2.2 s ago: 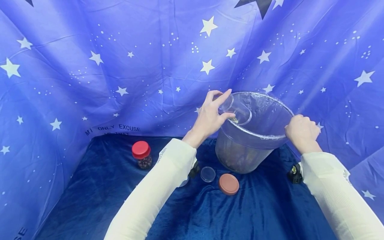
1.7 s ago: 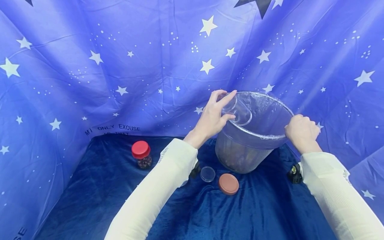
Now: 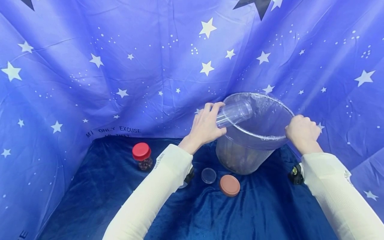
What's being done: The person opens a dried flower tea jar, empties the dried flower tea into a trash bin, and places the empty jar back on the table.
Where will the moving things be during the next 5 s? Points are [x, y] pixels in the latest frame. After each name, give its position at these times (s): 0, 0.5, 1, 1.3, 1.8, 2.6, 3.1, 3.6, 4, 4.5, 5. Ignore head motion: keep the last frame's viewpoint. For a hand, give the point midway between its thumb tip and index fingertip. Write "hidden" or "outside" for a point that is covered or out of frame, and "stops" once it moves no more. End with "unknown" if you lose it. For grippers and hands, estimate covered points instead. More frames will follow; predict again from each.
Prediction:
clear open plastic jar: [233, 114] [232, 115] [235, 116] [233, 114] [229, 115] [224, 114] [216, 113] [207, 111] [201, 112] [195, 115] [188, 122]
left hand: [230, 116] [231, 117] [234, 117] [232, 116] [233, 117] [227, 115] [220, 115] [210, 112] [205, 113] [201, 116] [192, 123]

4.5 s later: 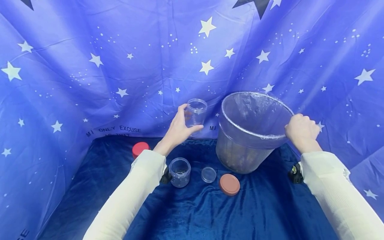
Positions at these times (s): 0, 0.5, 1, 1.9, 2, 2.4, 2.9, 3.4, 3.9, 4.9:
clear open plastic jar: [195, 114] [188, 121] [183, 129] [178, 139] [178, 140] [176, 143] [173, 145] [172, 147] [171, 150] [171, 151]
left hand: [200, 115] [192, 122] [188, 128] [183, 136] [182, 137] [180, 141] [178, 143] [176, 147] [175, 150] [176, 151]

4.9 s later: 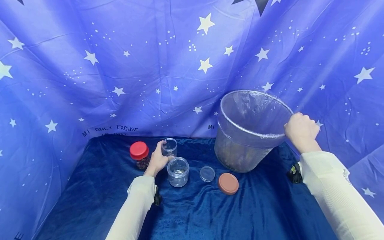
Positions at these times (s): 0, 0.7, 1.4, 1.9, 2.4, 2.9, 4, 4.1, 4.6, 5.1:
left hand: [174, 150] [175, 151] [175, 151] [174, 153] [173, 153] [172, 152] [172, 144] [173, 143] stops
right hand: [300, 123] [300, 123] [302, 124] [301, 124] [302, 125] [302, 121] [301, 114] [298, 113] [282, 114] [259, 116]

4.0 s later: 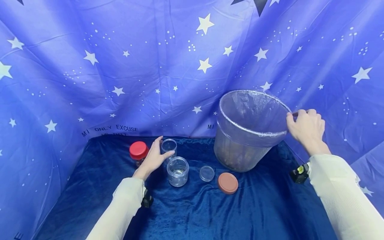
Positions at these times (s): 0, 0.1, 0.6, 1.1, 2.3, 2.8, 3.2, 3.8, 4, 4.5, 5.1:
left hand: [172, 143] [173, 143] [176, 139] [175, 141] [172, 142] [168, 142] [159, 140] [142, 137] [141, 141] [138, 154] [146, 158]
right hand: [300, 114] [297, 113] [281, 113] [258, 116] [213, 135] [204, 142] [198, 143] [189, 148] [186, 148] [185, 152] [178, 154]

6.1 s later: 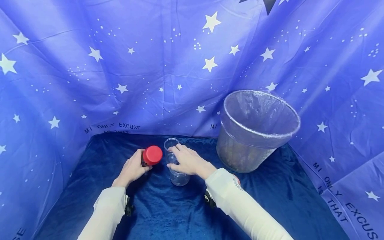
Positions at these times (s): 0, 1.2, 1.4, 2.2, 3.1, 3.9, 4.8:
red-lidded jar of dried flower tea: [149, 157] [155, 157] [157, 156] [165, 156] [178, 150] [190, 152] [195, 154]
left hand: [152, 159] [156, 160] [158, 161] [168, 161] [180, 153] [193, 153] [200, 154]
right hand: [172, 158] [165, 155] [166, 152] [176, 146] [190, 138] [202, 140] [211, 144]

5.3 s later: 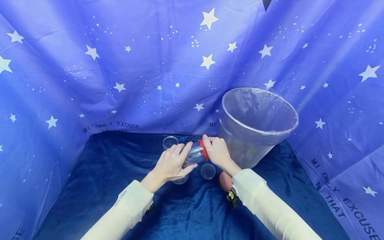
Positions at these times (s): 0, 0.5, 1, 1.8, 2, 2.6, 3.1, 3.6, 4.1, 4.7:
left hand: [199, 155] [201, 155] [201, 158] [199, 151] [198, 151] [194, 148] [194, 149] [194, 152] [195, 154] [198, 155]
right hand: [211, 144] [214, 144] [213, 145] [206, 138] [204, 138] [203, 136] [201, 136] [199, 138] [200, 140] [201, 142]

